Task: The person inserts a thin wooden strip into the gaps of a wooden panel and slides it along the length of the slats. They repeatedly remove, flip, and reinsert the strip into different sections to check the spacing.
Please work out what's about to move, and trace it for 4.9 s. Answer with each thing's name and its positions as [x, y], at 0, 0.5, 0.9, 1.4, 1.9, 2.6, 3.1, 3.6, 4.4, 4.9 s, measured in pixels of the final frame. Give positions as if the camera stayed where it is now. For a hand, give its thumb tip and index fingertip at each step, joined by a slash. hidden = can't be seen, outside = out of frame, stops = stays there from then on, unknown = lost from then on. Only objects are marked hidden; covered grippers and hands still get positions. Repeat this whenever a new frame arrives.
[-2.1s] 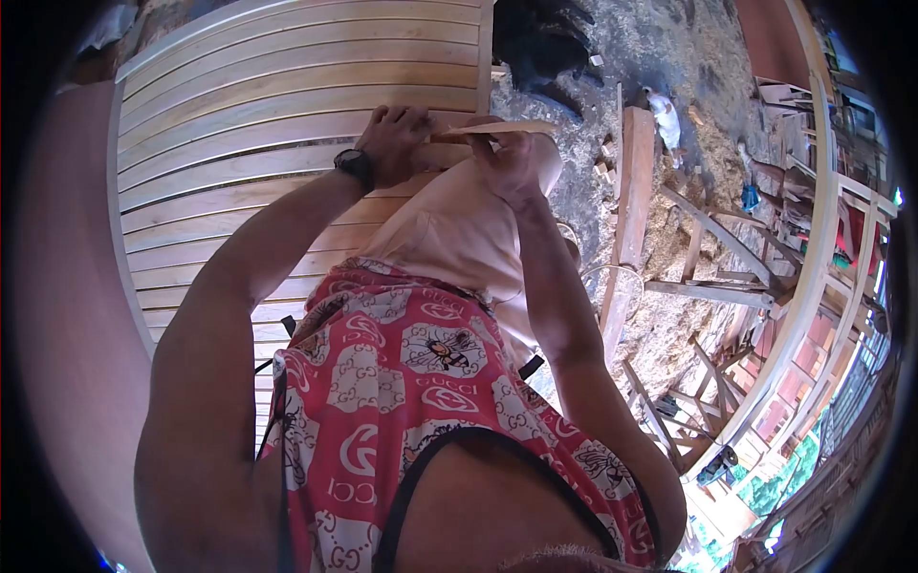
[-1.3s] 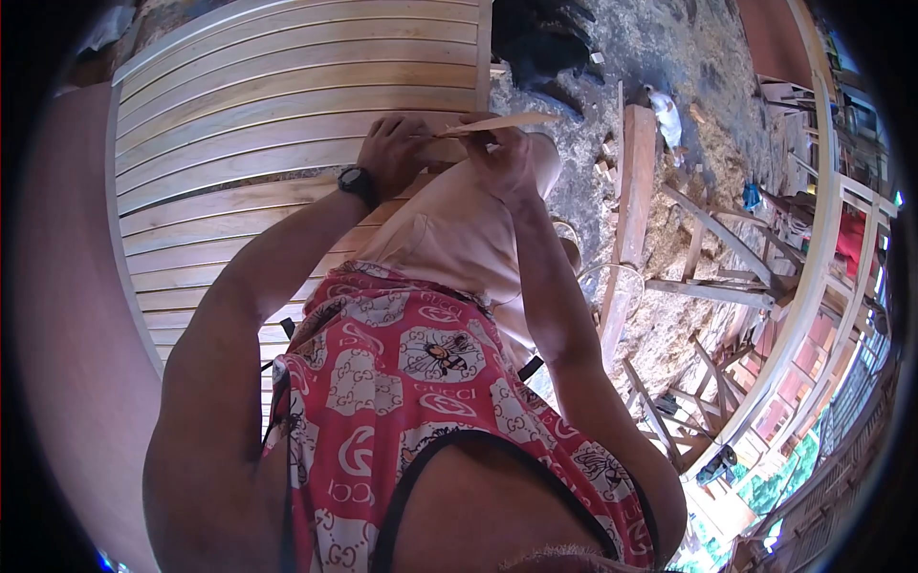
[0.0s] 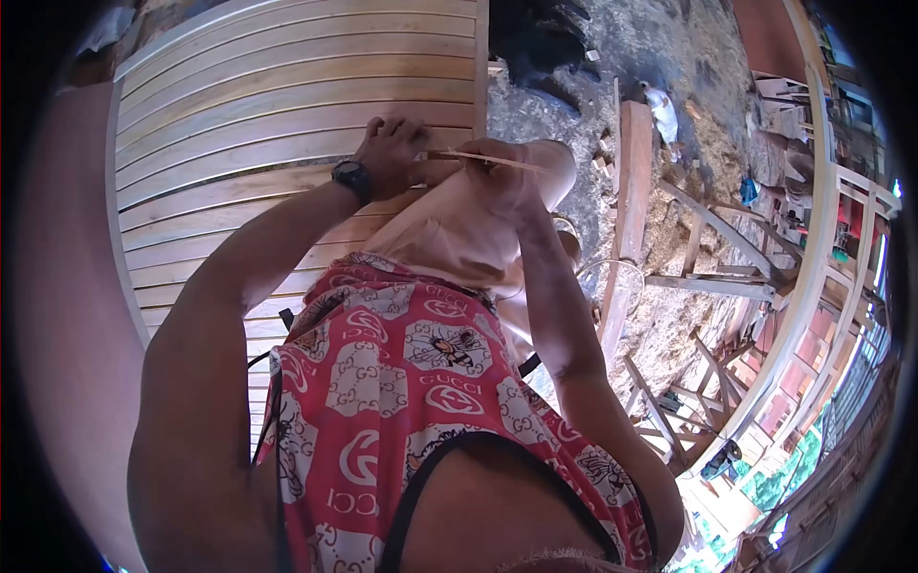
thin pale wooden strip: [488, 159] [495, 155] [500, 143] [502, 143] [509, 144] [506, 167] [500, 160] [501, 150] [508, 147] [508, 147]
left hand: [426, 179]/[430, 136] [427, 182]/[427, 132] [427, 179]/[427, 132] [428, 176]/[434, 144] [423, 179]/[426, 140] [427, 187]/[425, 145] [429, 188]/[423, 140] [431, 183]/[430, 142] [425, 172]/[434, 136] [392, 175]/[399, 141]
right hand: [469, 160]/[462, 150] [461, 154]/[461, 147] [466, 152]/[466, 137] [463, 153]/[464, 133] [502, 140]/[502, 123] [631, 288]/[578, 300] [494, 248]/[482, 232] [469, 144]/[474, 138] [462, 158]/[454, 143] [457, 159]/[457, 148]

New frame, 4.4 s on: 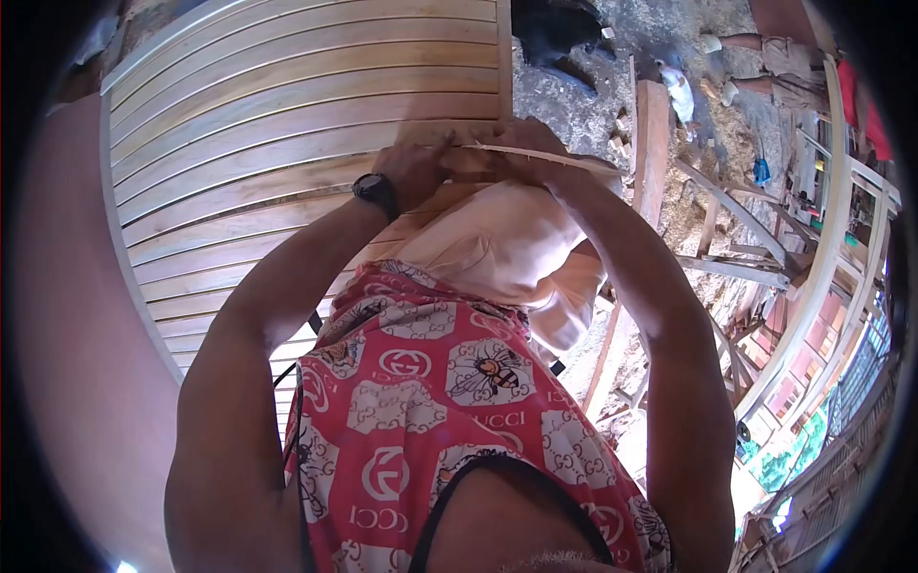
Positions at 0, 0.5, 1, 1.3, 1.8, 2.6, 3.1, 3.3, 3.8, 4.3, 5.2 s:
thin pale wooden strip: [542, 155] [542, 155] [542, 155] [542, 155] [542, 155] [542, 155] [542, 155] [542, 155] [540, 170] [542, 175] [680, 142]
left hand: [446, 171]/[453, 131] [410, 176]/[415, 138] [228, 210]/[225, 186] [220, 217]/[227, 183] [222, 218]/[226, 182] [343, 158]/[353, 118] [448, 103]/[421, 64] [444, 102]/[419, 65] stops
right hand: [484, 154]/[474, 137] [479, 156]/[477, 142] [475, 137]/[494, 144] [473, 139]/[495, 147] [475, 142]/[491, 148] [484, 154]/[481, 140] [481, 158]/[481, 145] [481, 158]/[484, 146] [489, 160]/[478, 144] [499, 168]/[489, 153] [571, 134]/[575, 123]

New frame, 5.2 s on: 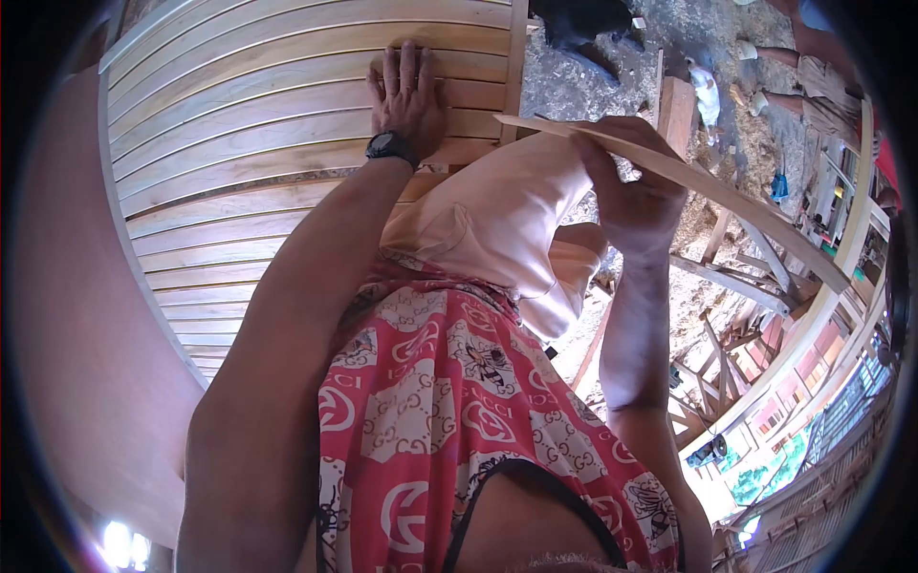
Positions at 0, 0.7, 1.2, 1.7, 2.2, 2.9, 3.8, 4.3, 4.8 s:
thin pale wooden strip: [688, 175] [689, 312] [681, 324] [725, 240] [698, 243] [601, 280] [538, 182] [523, 187] [527, 178]
left hand: [443, 84]/[428, 49] [426, 161]/[430, 135] [422, 147]/[392, 139] [413, 141]/[388, 161] [389, 147]/[393, 146] [419, 131]/[397, 125] [453, 197]/[447, 164] [453, 191]/[444, 155] [452, 187]/[447, 159]
right hand: [573, 143]/[578, 133] [652, 274]/[659, 267] [645, 284]/[653, 279] [691, 218]/[697, 213] [648, 240]/[646, 230] [572, 249]/[561, 237] [483, 175]/[484, 163] [474, 178]/[475, 168] [473, 175]/[473, 164]

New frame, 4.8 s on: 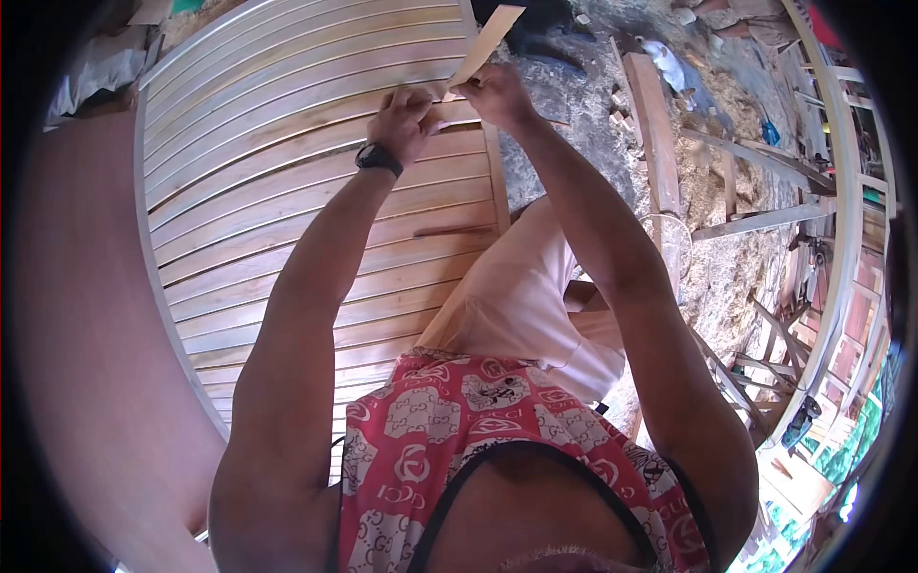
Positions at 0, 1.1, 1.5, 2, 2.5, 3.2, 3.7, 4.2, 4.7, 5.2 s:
thin pale wooden strip: [483, 46] [483, 35] [499, 74] [491, 69] [490, 69] [506, 91] [504, 110] [502, 109] [513, 89] [511, 145]
left hand: [442, 125]/[432, 101] [452, 141]/[436, 115] [446, 151]/[438, 116] [442, 147]/[436, 114] [450, 141]/[440, 120] [455, 173]/[442, 140] [454, 170]/[446, 139] [454, 168]/[442, 135] [458, 164]/[452, 148] [451, 194]/[450, 175]
right hand: [450, 85]/[448, 77] [462, 77]/[457, 72] [467, 111]/[463, 107] [464, 110]/[461, 105] [463, 114]/[463, 106] [476, 130]/[472, 123] [473, 138]/[469, 131] [471, 144]/[467, 131] [481, 133]/[475, 128] [479, 171]/[474, 163]

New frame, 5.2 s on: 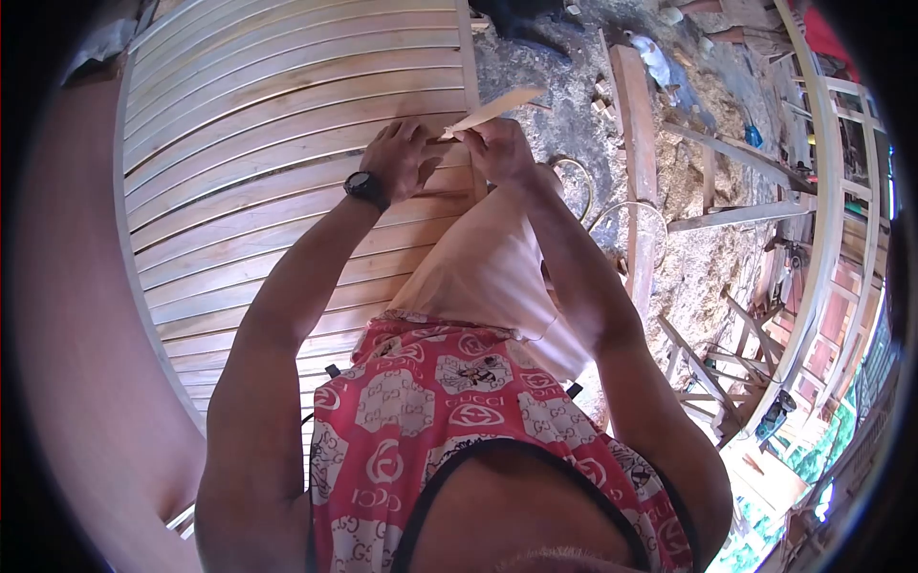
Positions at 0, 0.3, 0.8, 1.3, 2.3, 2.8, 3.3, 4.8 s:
thin pale wooden strip: [493, 109] [486, 112] [488, 101] [486, 103] [496, 140] [494, 144] [493, 145] [416, 232]
left hand: [430, 157]/[429, 138] [428, 160]/[429, 134] [427, 159]/[424, 135] [433, 158]/[431, 146] [435, 189]/[434, 158] [430, 184]/[440, 167] [438, 185]/[437, 166] [422, 191]/[437, 171]
right hand: [459, 133]/[455, 125] [459, 132]/[451, 124] [457, 129]/[452, 121] [460, 136]/[458, 120] [469, 159]/[464, 151] [466, 162]/[463, 152] [460, 162]/[458, 148] [466, 206]/[462, 197]

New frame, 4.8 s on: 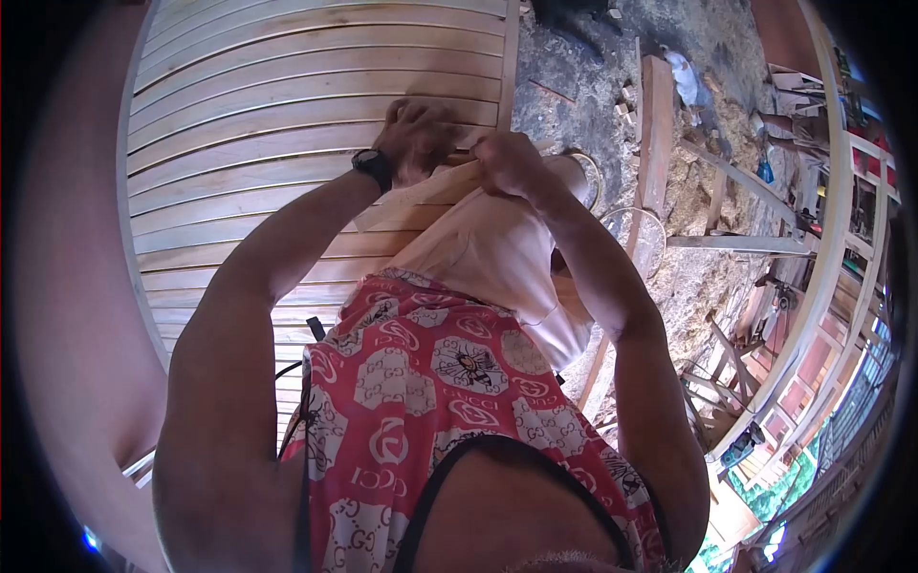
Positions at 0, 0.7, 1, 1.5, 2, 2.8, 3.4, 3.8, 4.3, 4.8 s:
thin pale wooden strip: [427, 191] [490, 116] [444, 107] [450, 85] [582, 100] [526, 145] [521, 144] [521, 138] [551, 160] [525, 187]
short dark wooden stick: [453, 158] [434, 106] [427, 87] [436, 107] stops
left hand: [442, 149]/[461, 131] [443, 150]/[458, 133] [446, 153]/[462, 130] [450, 152]/[456, 134] [452, 160]/[458, 134] [453, 174]/[462, 138] [452, 173]/[462, 135] [448, 170]/[448, 158] [444, 194]/[450, 161] [449, 201]/[449, 160]
right hand: [485, 172]/[481, 163] [542, 123]/[539, 112] [485, 103]/[479, 93] [475, 94]/[479, 82] [511, 130]/[509, 123] [478, 150]/[476, 145] [477, 148]/[476, 135] [482, 149]/[479, 138] [482, 175]/[483, 166] [475, 185]/[477, 176]

